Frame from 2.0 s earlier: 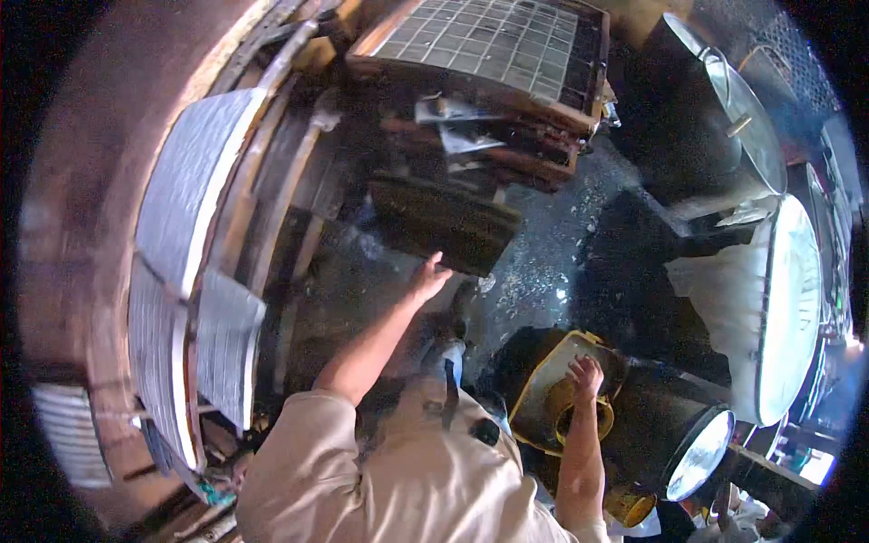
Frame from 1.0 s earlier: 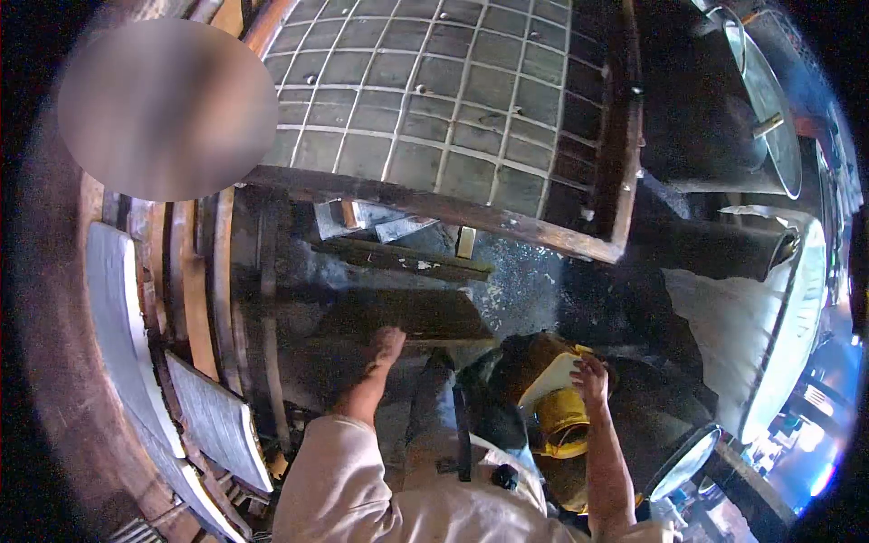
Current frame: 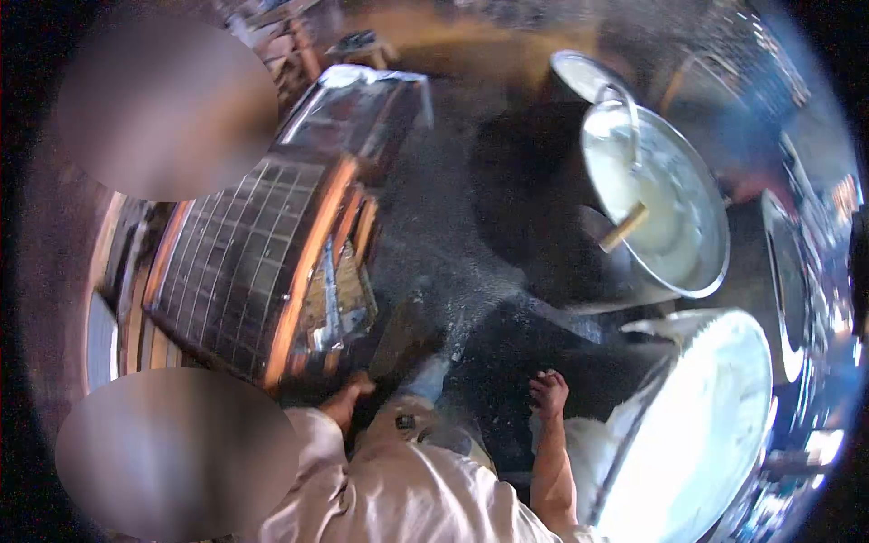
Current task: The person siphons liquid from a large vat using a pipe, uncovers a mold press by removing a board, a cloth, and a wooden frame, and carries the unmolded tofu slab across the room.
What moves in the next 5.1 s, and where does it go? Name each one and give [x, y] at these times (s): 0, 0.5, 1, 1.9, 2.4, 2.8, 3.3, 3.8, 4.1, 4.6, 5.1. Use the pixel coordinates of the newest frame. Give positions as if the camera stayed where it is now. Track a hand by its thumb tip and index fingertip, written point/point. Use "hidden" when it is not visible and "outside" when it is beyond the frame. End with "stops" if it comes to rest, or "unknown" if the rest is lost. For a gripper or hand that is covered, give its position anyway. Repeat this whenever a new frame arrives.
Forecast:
dark wooden board: [396, 342] [406, 300] [409, 293] hidden hidden hidden hidden hidden hidden hidden hidden
white siphon hose: [623, 95] [623, 95] [623, 95] [622, 116] [574, 95] [570, 104] [563, 153] [590, 130] [596, 120] [604, 112] [604, 110]
left hand: [374, 385]/[369, 382] [411, 305]/[408, 308] [400, 276]/[398, 280] [521, 66]/[518, 70] [581, 77]/[578, 88] [571, 99]/[569, 99] [542, 136]/[542, 139] [567, 115]/[565, 119] [571, 113]/[578, 109] [582, 112]/[590, 110] [582, 111]/[589, 110]
right hand: [550, 373]/[547, 369] [556, 268]/[555, 262] [585, 132]/[587, 140] [632, 142]/[628, 148] [617, 149]/[615, 153] [616, 175]/[611, 178] [619, 163]/[619, 170] [621, 148]/[625, 159] [620, 144]/[626, 158] [617, 139]/[618, 155] [615, 133]/[616, 149]

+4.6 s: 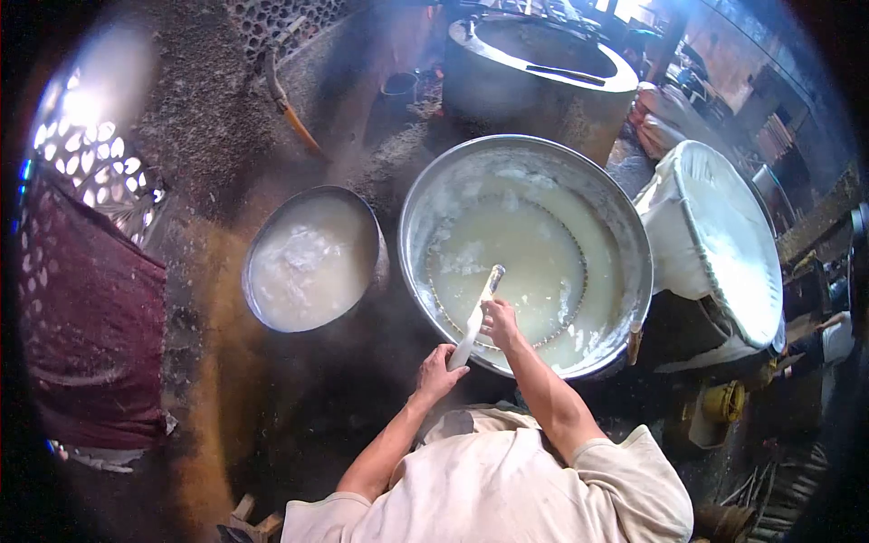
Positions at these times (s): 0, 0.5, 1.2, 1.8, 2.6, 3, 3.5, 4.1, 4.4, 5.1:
white siphon hose: [470, 334] [466, 334] [460, 297] [459, 283] [466, 289] stops
left hand: [465, 368]/[453, 349] [459, 365]/[450, 348] [447, 324]/[437, 309] [442, 310]/[435, 295] [451, 310]/[443, 302] [445, 311]/[442, 295] [451, 308]/[450, 287] stops
right hand: [483, 302]/[491, 298] [481, 308]/[489, 303] [511, 330]/[517, 316] [556, 352]/[562, 344] stops

